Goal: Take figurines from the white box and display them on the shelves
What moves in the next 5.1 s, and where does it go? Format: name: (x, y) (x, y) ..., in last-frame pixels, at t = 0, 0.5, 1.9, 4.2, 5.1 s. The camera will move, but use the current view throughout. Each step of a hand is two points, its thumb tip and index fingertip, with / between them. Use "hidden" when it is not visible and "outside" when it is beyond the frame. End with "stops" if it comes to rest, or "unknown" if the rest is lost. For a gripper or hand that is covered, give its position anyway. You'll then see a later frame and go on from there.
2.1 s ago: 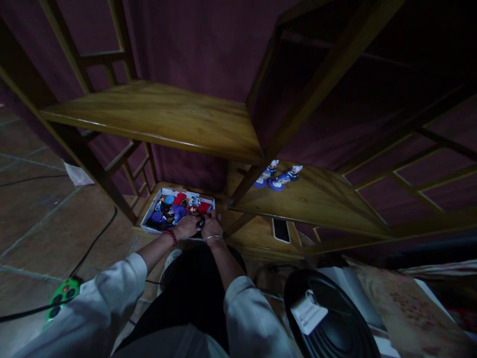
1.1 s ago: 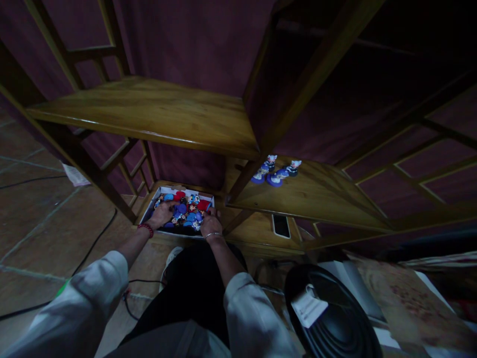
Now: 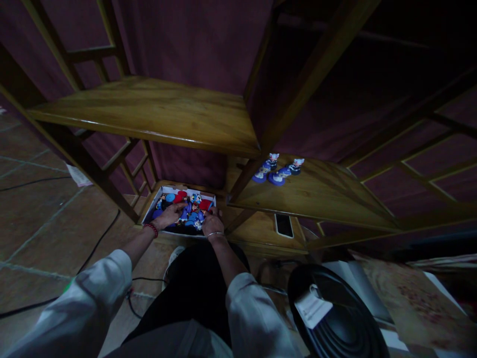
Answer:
left hand: (184, 212)/(188, 206) (196, 220)/(199, 215) (193, 222)/(200, 221) (160, 213)/(162, 215) (171, 206)/(172, 207)
right hand: (205, 219)/(203, 217) (206, 218)/(203, 216) (200, 220)/(195, 213) (192, 227)/(195, 220) (192, 227)/(195, 219)

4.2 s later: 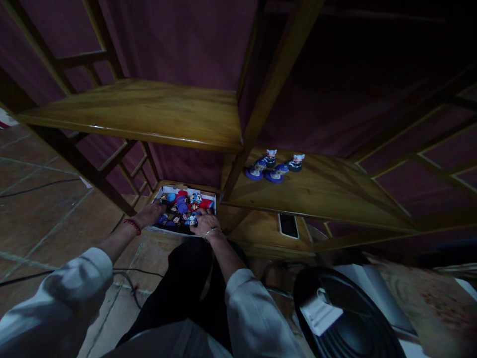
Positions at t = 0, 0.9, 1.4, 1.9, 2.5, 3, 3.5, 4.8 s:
small dark-haired figurine: hidden hidden hidden hidden (164, 216) (168, 214) (186, 215) (190, 219)
left hand: (160, 213)/(163, 215) (171, 205)/(172, 207) (172, 208)/(177, 210) (161, 224)/(161, 225) (162, 215)/(168, 216) (166, 214)/(172, 212) (187, 216)/(192, 214) (189, 219)/(193, 214)

